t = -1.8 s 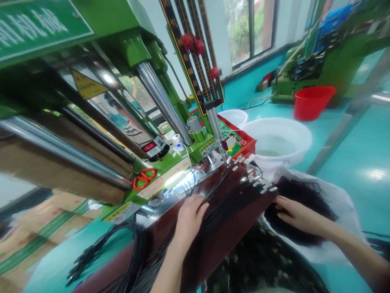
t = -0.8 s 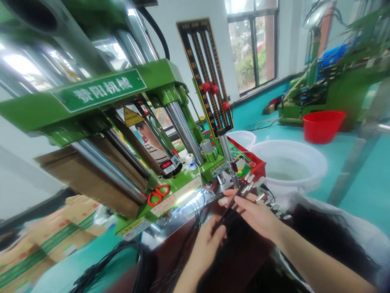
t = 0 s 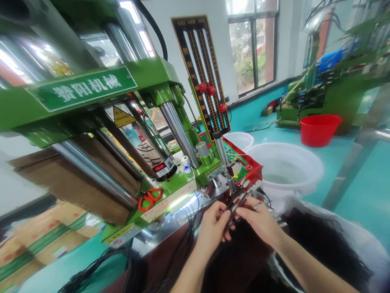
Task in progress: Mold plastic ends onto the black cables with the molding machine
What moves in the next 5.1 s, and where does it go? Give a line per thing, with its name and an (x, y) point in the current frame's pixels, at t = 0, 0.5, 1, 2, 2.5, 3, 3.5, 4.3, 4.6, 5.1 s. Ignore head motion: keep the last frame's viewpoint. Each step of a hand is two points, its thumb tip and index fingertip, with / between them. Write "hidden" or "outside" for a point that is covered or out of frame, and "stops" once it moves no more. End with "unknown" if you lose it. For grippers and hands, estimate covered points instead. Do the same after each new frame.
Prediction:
bunch of black cables with metal plugs: (229, 212) (231, 211) (235, 212) (243, 259) (215, 251) (214, 260) (232, 260) (229, 262) (228, 265) (223, 264)
metal plug holder bar: hidden hidden hidden hidden hidden (210, 216) (226, 218) (228, 222) stops
left hand: (231, 209)/(229, 214) (231, 213)/(230, 218) (239, 214)/(238, 218) (245, 249)/(255, 260) (212, 232)/(219, 239) (212, 238)/(216, 246) (239, 241)/(239, 247) (233, 238)/(233, 246) (233, 242)/(232, 251) (221, 236)/(227, 248)
right hand: (236, 209)/(234, 204) (244, 199)/(245, 202) (249, 201)/(238, 201) (220, 232)/(208, 226) (208, 208)/(203, 209) (223, 220)/(222, 221) (238, 225)/(233, 227) (238, 230)/(236, 224) (237, 238)/(232, 227) (238, 232)/(235, 226)

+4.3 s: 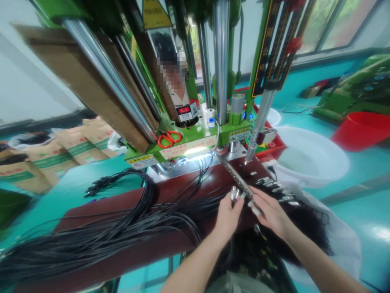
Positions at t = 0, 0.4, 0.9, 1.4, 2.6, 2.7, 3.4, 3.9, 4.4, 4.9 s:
bunch of black cables with metal plugs: (233, 212) (231, 213) (228, 211) hidden (226, 214) (225, 214) (221, 216) (218, 220) (216, 228) (211, 230)
metal plug holder bar: (241, 184) (236, 184) (238, 184) (237, 188) (238, 191) (237, 191) (234, 193) (233, 199) (235, 191) (234, 195)
left hand: (244, 197)/(239, 202) (242, 200)/(237, 205) (232, 192)/(234, 202) unknown
right hand: (252, 193)/(247, 187) (249, 199)/(242, 189) (251, 195)/(245, 189) (251, 198)/(243, 191) (252, 200)/(243, 192) (251, 202)/(242, 192) (252, 203)/(242, 195) (250, 207)/(239, 198) (250, 202)/(242, 192) (251, 204)/(243, 195)

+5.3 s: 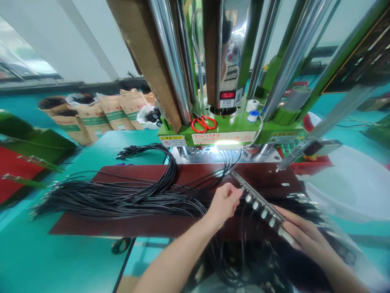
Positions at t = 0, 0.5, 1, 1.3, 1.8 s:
bunch of black cables with metal plugs: (241, 220) (240, 218) (246, 207) (248, 196) (250, 196)
metal plug holder bar: (261, 202) (256, 201) (254, 181) (244, 171) (252, 170)
left hand: (244, 187)/(235, 195) (240, 187)/(235, 193) (221, 191)/(223, 191) (211, 185)/(213, 187) (217, 178)/(218, 181)
right hand: (283, 220)/(271, 205) (277, 218)/(265, 203) (278, 189)/(269, 184) (261, 170)/(255, 172) (278, 188)/(276, 190)

